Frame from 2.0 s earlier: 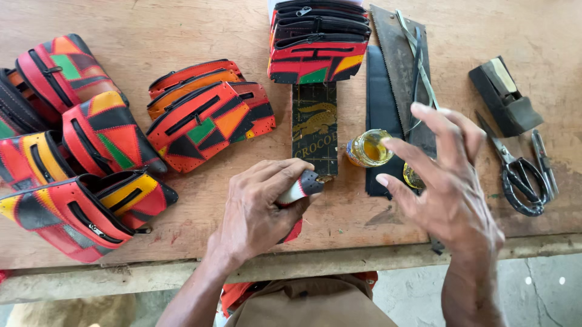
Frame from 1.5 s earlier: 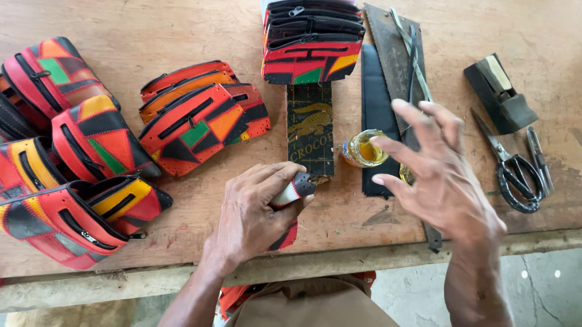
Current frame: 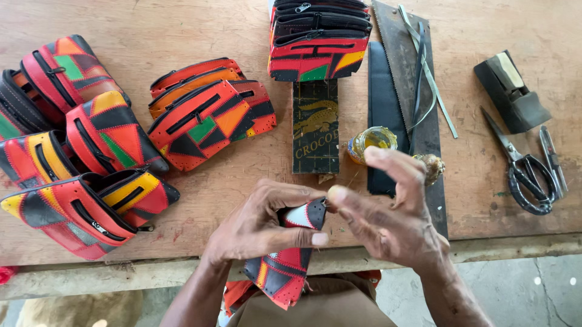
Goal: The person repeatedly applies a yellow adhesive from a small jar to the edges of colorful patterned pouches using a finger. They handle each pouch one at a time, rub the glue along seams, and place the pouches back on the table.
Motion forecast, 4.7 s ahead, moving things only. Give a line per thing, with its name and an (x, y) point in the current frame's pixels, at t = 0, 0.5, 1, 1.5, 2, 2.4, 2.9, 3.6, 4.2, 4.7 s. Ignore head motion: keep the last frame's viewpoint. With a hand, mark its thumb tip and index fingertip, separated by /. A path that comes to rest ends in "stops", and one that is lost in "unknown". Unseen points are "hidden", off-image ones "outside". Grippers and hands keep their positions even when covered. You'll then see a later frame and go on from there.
patchwork zip pouch with white patch: (286, 253) (271, 265) (282, 243) (303, 194) (313, 214) (302, 200) (299, 191) (305, 196) (303, 200) (300, 225)
left hand: (325, 245)/(332, 204) (313, 251)/(323, 233) (315, 230)/(314, 194) (308, 187)/(293, 170) (310, 245)/(333, 196) (328, 209)/(309, 182) (317, 197)/(303, 176) (326, 204)/(309, 187) (322, 209)/(309, 189) (324, 238)/(312, 216)
right hand: (340, 209)/(333, 197) (345, 198)/(324, 195) (367, 193)/(388, 173) (323, 197)/(367, 122) (327, 204)/(365, 126) (355, 202)/(375, 155) (336, 208)/(333, 186) (410, 177)/(393, 158) (346, 214)/(337, 192) (350, 209)/(332, 203)

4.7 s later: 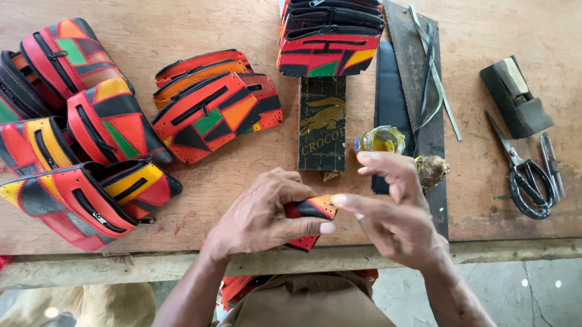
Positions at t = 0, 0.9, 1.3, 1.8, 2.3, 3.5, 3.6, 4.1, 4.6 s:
patchwork zip pouch with white patch: (306, 221) (299, 224) (301, 181) (325, 179) (335, 111) (340, 59) (334, 58) stops
red patchwork zip pouch with green and orange patches: (206, 118) (206, 118) (206, 118) (206, 118) (206, 118) (206, 118) (206, 118) (206, 118) (222, 126)
stack of red and orange patchwork pouches: (214, 80) (214, 80) (214, 80) (214, 80) (214, 80) (214, 80) (214, 80) (214, 80) (238, 77)
left hand: (333, 235)/(319, 212) (321, 244)/(315, 215) (317, 248)/(336, 216) (331, 256)/(359, 230) (310, 123)/(329, 82) (344, 59)/(366, 11) (331, 28)/outside (253, 111)/(214, 24) (240, 120)/(197, 59)
right hand: (357, 206)/(341, 199) (388, 190)/(397, 179) (377, 199)/(407, 144) (357, 181)/(384, 130) (416, 178)/(467, 131) (400, 197)/(418, 172) (389, 200)/(406, 179) (375, 204)/(389, 178) (376, 199)/(390, 174)

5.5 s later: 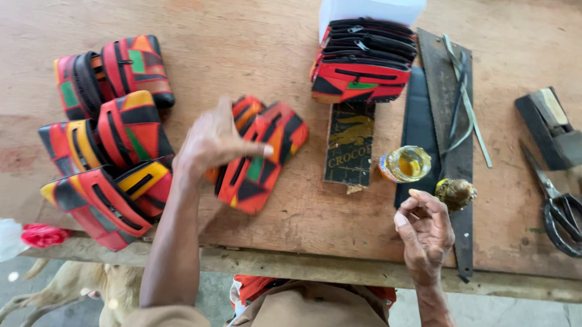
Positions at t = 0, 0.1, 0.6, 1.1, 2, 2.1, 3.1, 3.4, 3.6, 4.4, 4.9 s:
red patchwork zip pouch with green and orange patches: (252, 171) (258, 191) (283, 192) (323, 170) (320, 184) (314, 185) (310, 189) (311, 191) (308, 217) (297, 233) (296, 230)
stack of red and orange patchwork pouches: (259, 132) (268, 150) (252, 172) stops
left hand: (267, 150)/(226, 110) (272, 175)/(238, 126) (280, 180)/(269, 159) (318, 187)/(318, 155) (342, 198)/(323, 156) (334, 195)/(325, 159) (327, 198)/(328, 172) (330, 200)/(330, 176) (336, 214)/(339, 193) (338, 222)/(338, 208) (334, 219)/(335, 201)
right hand: (398, 216)/(414, 193) (401, 217)/(418, 194) (403, 202)/(410, 169) (422, 215)/(431, 189) (331, 205)/(364, 145) (335, 210)/(365, 151) (348, 209)/(349, 185) (350, 218)/(349, 191) (353, 215)/(355, 193) (366, 206)/(356, 190) (376, 253)/(364, 218)

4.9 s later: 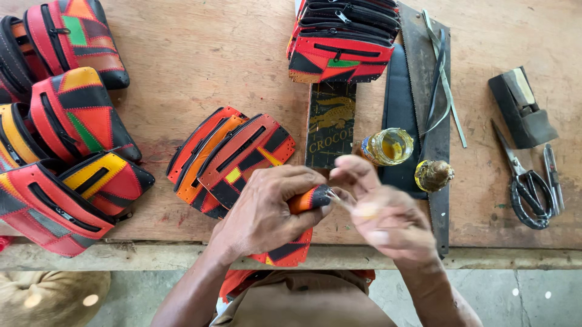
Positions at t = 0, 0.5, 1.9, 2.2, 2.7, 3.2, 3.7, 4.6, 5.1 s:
red patchwork zip pouch with green and orange patches: (291, 227) (320, 200) (295, 179) (292, 177) (288, 176) (288, 176) (299, 192) (284, 187) (319, 155)
left hand: (325, 209)/(326, 189) (342, 222)/(317, 164) (328, 193)/(323, 168) (323, 188)/(323, 167) (321, 188)/(319, 164) (322, 189)/(321, 165) (336, 218)/(332, 193) (259, 208)/(279, 180) (296, 177)/(238, 106)
right hand: (371, 243)/(359, 208) (336, 203)/(365, 143) (398, 185)/(406, 154) (443, 185)/(489, 147) (345, 231)/(352, 182) (348, 217)/(354, 181) (355, 202)/(359, 179) (450, 224)/(495, 144) (358, 183)/(405, 131)

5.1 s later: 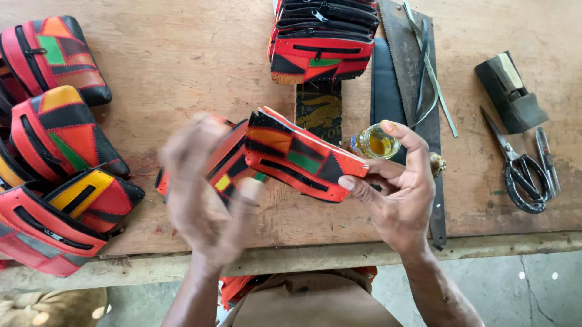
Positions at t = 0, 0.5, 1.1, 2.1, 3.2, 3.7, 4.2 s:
red patchwork zip pouch with green and orange patches: (305, 156) (295, 174) (299, 180) (292, 177) (297, 189) (296, 192) (312, 191)
left hand: (276, 181)/(212, 114) (321, 196)/(322, 156) (326, 191)/(312, 148) (311, 185)/(310, 159) (320, 204)/(315, 169) (318, 206)/(315, 173) (336, 214)/(312, 167)
right hand: (345, 181)/(389, 127) (359, 195)/(380, 135) (380, 177)/(386, 145) (333, 213)/(339, 174) (336, 203)/(336, 169) (335, 228)/(330, 190) (333, 193)/(371, 132)

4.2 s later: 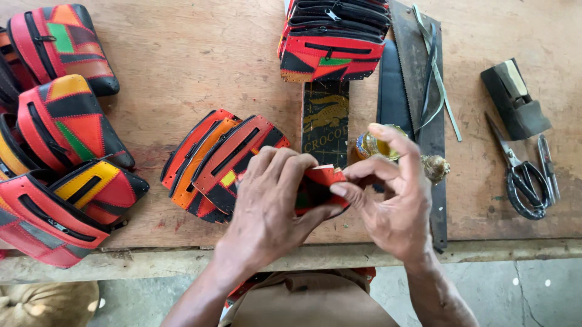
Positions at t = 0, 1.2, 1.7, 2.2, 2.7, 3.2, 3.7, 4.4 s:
red patchwork zip pouch with green and orange patches: (316, 189) (314, 204) (315, 185) (312, 184) (311, 185) (303, 205) (299, 225) (309, 197)
left hand: (338, 212)/(316, 164) (334, 198)/(328, 163) (326, 188)/(323, 159) (325, 191)/(321, 160) (321, 191)/(316, 160) (326, 203)/(323, 177) (334, 220)/(327, 195) (338, 200)/(323, 156)
right hand: (335, 191)/(376, 132) (377, 176)/(381, 144) (415, 172)/(446, 137) (341, 225)/(345, 175) (348, 197)/(356, 167) (339, 214)/(342, 180) (349, 207)/(360, 166) (395, 214)/(462, 133)

